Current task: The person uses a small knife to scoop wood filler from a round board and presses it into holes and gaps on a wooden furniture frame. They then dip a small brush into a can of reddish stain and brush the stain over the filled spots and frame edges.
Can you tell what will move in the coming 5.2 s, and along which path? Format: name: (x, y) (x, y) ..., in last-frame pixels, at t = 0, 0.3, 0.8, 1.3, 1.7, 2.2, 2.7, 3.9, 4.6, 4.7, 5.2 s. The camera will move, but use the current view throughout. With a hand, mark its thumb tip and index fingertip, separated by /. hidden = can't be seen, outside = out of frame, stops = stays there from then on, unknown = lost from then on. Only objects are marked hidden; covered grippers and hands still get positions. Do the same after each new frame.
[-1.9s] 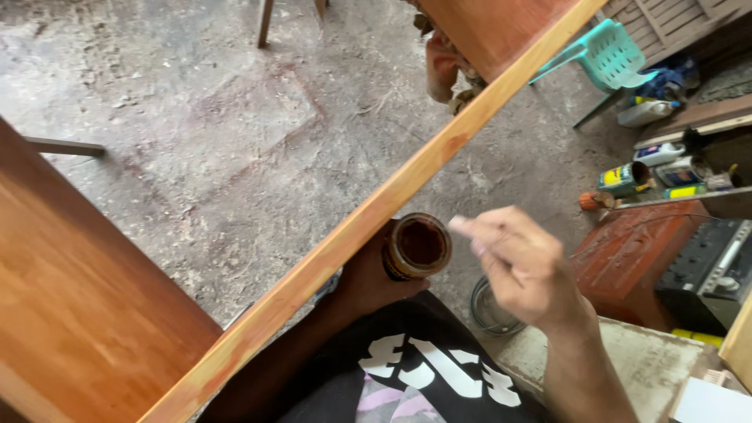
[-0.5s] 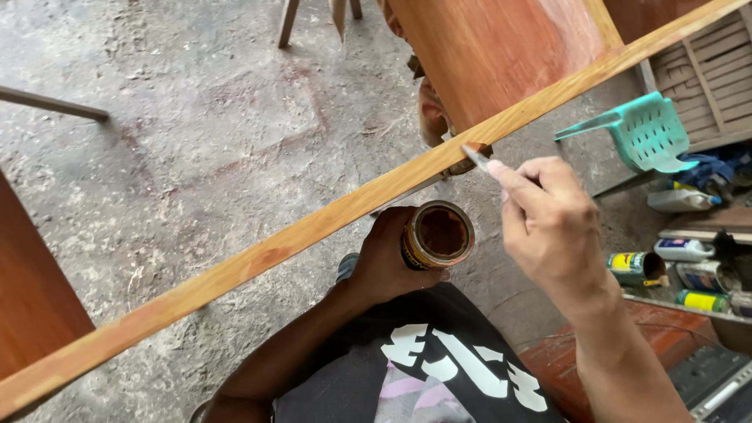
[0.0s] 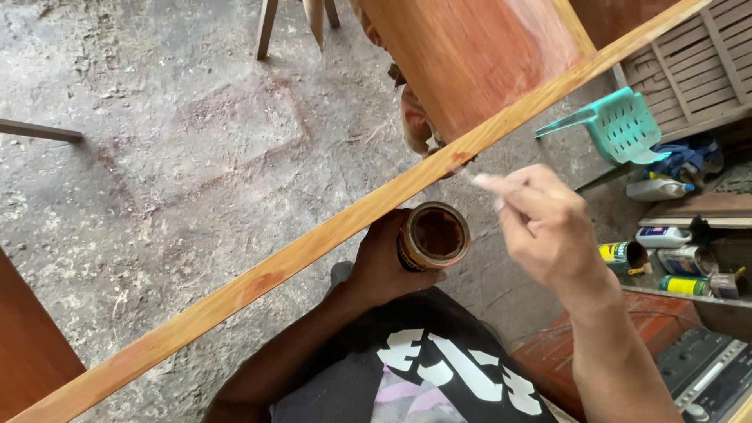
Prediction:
open yellow can of reddish filler: (432, 237) (436, 237) (437, 238) (444, 234) (451, 228) (462, 218) (485, 199) (604, 121) (612, 113) (614, 111) (629, 98)
small knife with dark handle: (475, 180) (505, 177) (533, 133) (547, 137) (563, 156) (604, 83) (684, 96) (722, 21) outside outside outside
left hand: (439, 277)/(423, 219) (442, 279)/(428, 221) (445, 279)/(430, 221) (449, 275)/(435, 216) (456, 268)/(444, 211) (471, 256)/(456, 202) (490, 234)/(478, 181) (611, 154)/(597, 107) (624, 143)/(604, 100) (626, 143)/(606, 99) (643, 129)/(622, 88)
right hand: (503, 200)/(484, 180) (525, 196)/(505, 174) (559, 158)/(544, 134) (559, 160)/(550, 138) (579, 163)/(568, 147) (624, 99)/(616, 77) (686, 111)/(694, 90) (727, 31)/(718, 16) outside outside outside

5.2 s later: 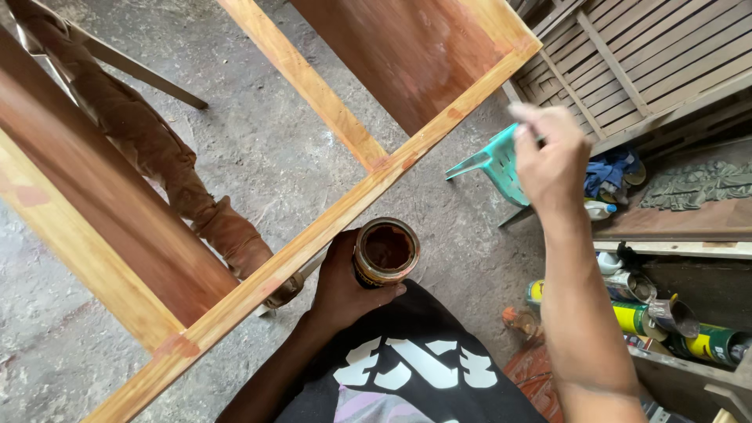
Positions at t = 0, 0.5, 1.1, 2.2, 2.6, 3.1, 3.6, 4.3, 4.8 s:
open yellow can of reddish filler: (385, 251) (395, 240) (399, 236) (397, 257) (387, 280) (392, 279) (319, 325) (298, 344) (296, 347)
small knife with dark handle: (517, 110) (529, 88) (520, 78) (418, 258) (441, 265) (468, 274) (415, 206) (403, 186) (409, 179)
left hand: (402, 291)/(378, 237) (413, 278)/(387, 225) (420, 272)/(387, 216) (404, 289)/(373, 234) (391, 313)/(370, 254) (415, 310)/(373, 262) (353, 353)/(307, 306) (329, 376)/(286, 323) (327, 380)/(279, 326)
right hand: (525, 127)/(515, 108) (541, 109)/(536, 91) (537, 91)/(527, 77) (441, 270)/(427, 250) (416, 296)/(414, 287) (476, 264)/(476, 262) (411, 205)/(412, 193) (403, 193)/(405, 180) (398, 184)/(406, 167)

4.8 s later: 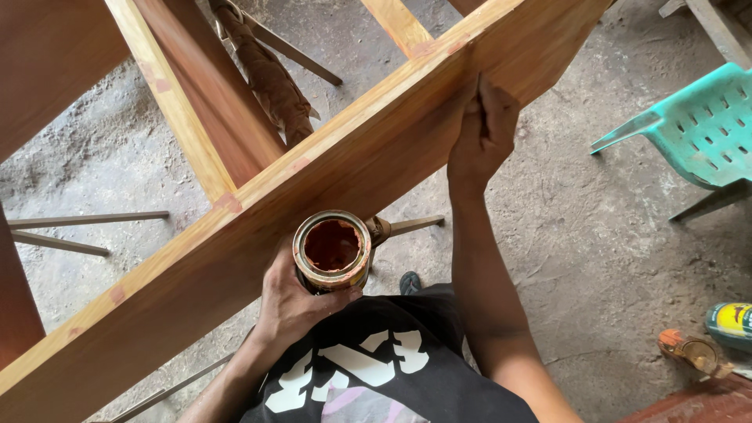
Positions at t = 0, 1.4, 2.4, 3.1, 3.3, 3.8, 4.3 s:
open yellow can of reddish filler: (333, 251) (452, 186) (462, 183) (445, 184) (450, 182) (433, 201) (432, 202)
small knife with dark handle: (481, 94) (577, 18) (571, 14) outside outside (541, 94) (539, 79)
left hand: (356, 290)/(323, 231) (483, 230)/(445, 165) (493, 227)/(453, 162) (477, 222)/(437, 164) (483, 223)/(443, 163) (462, 238)/(424, 187) (458, 241)/(423, 190)
right hand: (469, 103)/(475, 75) (566, 39)/(588, 11) (563, 37)/outside outside outside (537, 100)/(544, 79) (537, 90)/(550, 70)

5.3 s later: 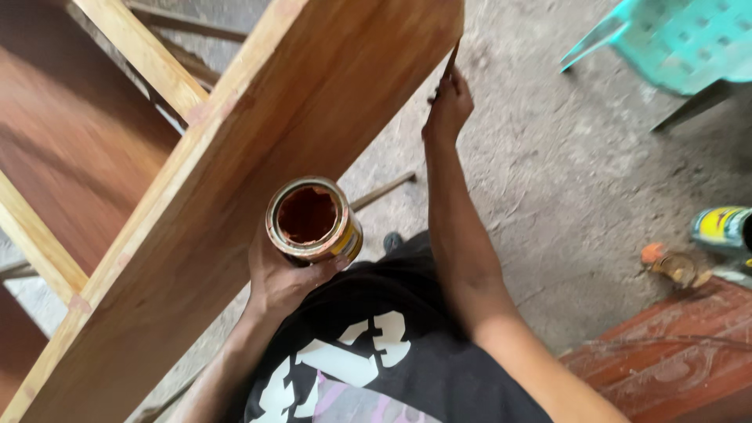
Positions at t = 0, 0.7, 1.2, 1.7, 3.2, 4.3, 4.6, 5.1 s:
open yellow can of reddish filler: (313, 222) (307, 218) (342, 239) (290, 321) (6, 270) (29, 143) (29, 142) (40, 141)
small knife with dark handle: (449, 68) (431, 83) (392, 220) (287, 341) (214, 43) (213, 6) (234, 36) outside
left hand: (340, 260)/(307, 202) (338, 250)/(302, 198) (357, 268)/(312, 222) (302, 343)/(256, 298) (90, 269)/outside (103, 138)/outside (98, 136)/outside (107, 141)/outside
right hand: (449, 71)/(451, 50) (438, 82)/(435, 62) (417, 230)/(401, 209) (300, 345)/(294, 338) (231, 39)/(209, 34) outside outside/(230, 29) outside

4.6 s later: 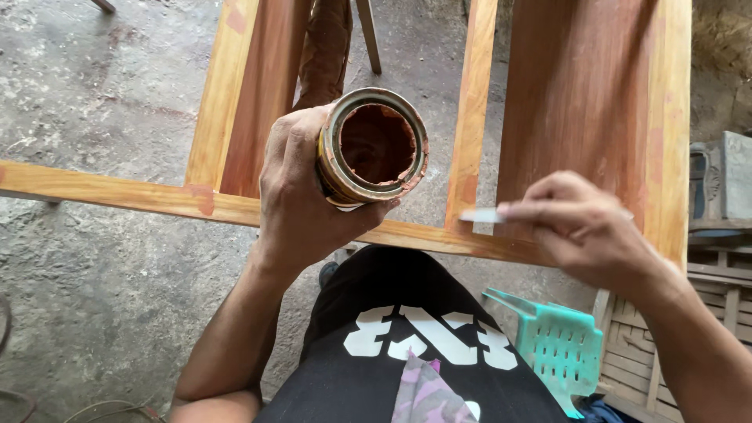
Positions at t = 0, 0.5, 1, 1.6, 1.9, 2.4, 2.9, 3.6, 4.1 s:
open yellow can of reddish filler: (370, 148) (376, 156) (382, 156) (378, 154) (377, 156) (377, 157) (392, 162) (388, 149) (387, 154)
small knife with dark handle: (493, 215) (499, 160) (483, 220) (493, 179) (500, 121) (483, 182) (476, 169) (552, 128) (520, 142)
left hand: (397, 188)/(345, 114) (397, 196)/(350, 120) (396, 202)/(354, 121) (391, 204)/(348, 122) (393, 201)/(346, 117) (393, 202)/(346, 121) (384, 195)/(356, 110) (400, 189)/(350, 109) (395, 196)/(350, 114)
right hand: (526, 224)/(499, 214) (522, 182)/(508, 170) (513, 225)/(488, 210) (526, 190)/(500, 181) (524, 143)/(510, 128) (513, 191)/(490, 177) (539, 201)/(504, 164) (574, 136)/(559, 125) (551, 150)/(534, 138)

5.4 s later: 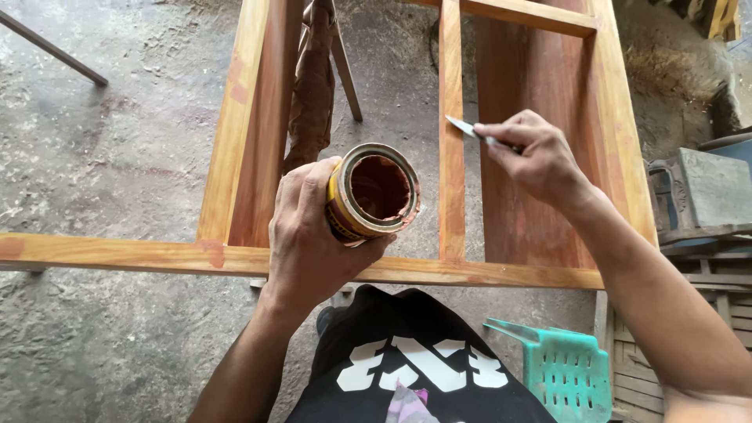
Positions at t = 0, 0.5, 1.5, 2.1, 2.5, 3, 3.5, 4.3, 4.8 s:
open yellow can of reddish filler: (371, 193) (377, 189) (378, 190) (378, 188) (379, 187) (383, 192) (381, 194) (378, 195) (385, 232)
small knife with dark handle: (477, 133) (481, 175) (481, 104) (490, 121) (486, 107) (483, 108) (485, 71) (467, 95) (657, 309)
left hand: (389, 233)/(343, 162) (391, 227)/(342, 155) (390, 231)/(349, 156) (389, 228)/(349, 157) (391, 230)/(352, 160) (393, 234)/(354, 161) (394, 233)/(351, 160) (390, 230)/(345, 158) (410, 274)/(368, 187)
right hand: (494, 149)/(482, 136) (504, 165)/(483, 163) (505, 116)/(490, 111) (516, 118)/(498, 115) (503, 113)/(484, 105) (506, 117)/(489, 112) (507, 80)/(494, 72) (490, 104)/(472, 96) (678, 298)/(665, 298)

